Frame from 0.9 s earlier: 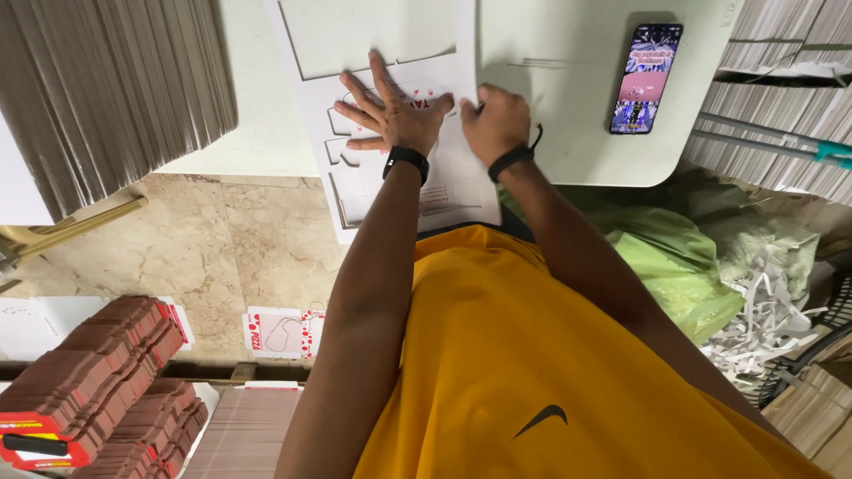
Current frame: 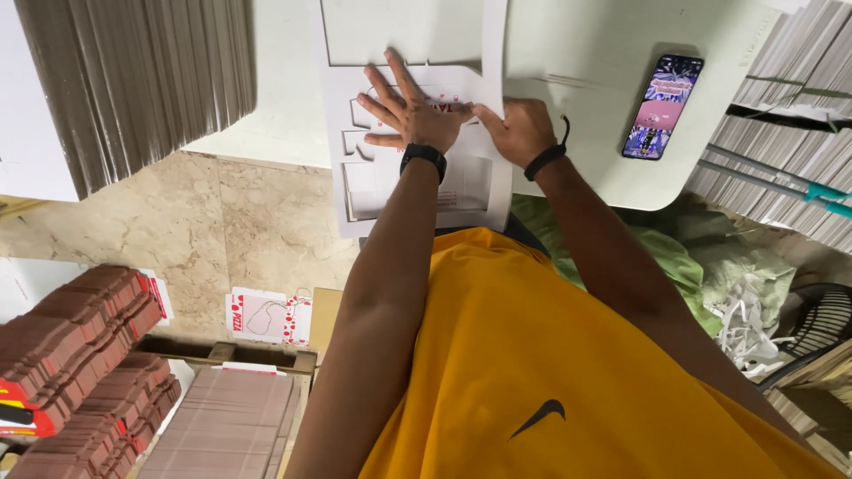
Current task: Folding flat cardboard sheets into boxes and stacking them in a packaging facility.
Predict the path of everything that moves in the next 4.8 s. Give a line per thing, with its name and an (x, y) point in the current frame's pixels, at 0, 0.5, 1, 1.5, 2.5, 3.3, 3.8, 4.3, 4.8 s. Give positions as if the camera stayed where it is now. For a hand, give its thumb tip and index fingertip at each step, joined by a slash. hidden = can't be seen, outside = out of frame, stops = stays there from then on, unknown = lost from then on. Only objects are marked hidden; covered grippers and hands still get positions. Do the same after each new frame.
white die-cut cardboard frame: (415, 77) (423, 70) (436, 68) (434, 69) (436, 77) (434, 69) (432, 75) (424, 52) outside
left hand: (473, 112)/(384, 55) (459, 120)/(384, 54) (486, 136)/(418, 55) (475, 139)/(412, 53) (466, 135)/(411, 58) (460, 117)/(409, 54) (456, 118)/(404, 55) (373, 78)/(333, 26) (359, 5)/outside
right hand: (477, 106)/(508, 129) (478, 117)/(496, 126) (503, 134)/(525, 149) (490, 143)/(504, 155) (494, 124)/(486, 144) (487, 115)/(488, 118) (494, 91)/(483, 107) (503, 80)/(509, 97) (562, 70)/(566, 78)

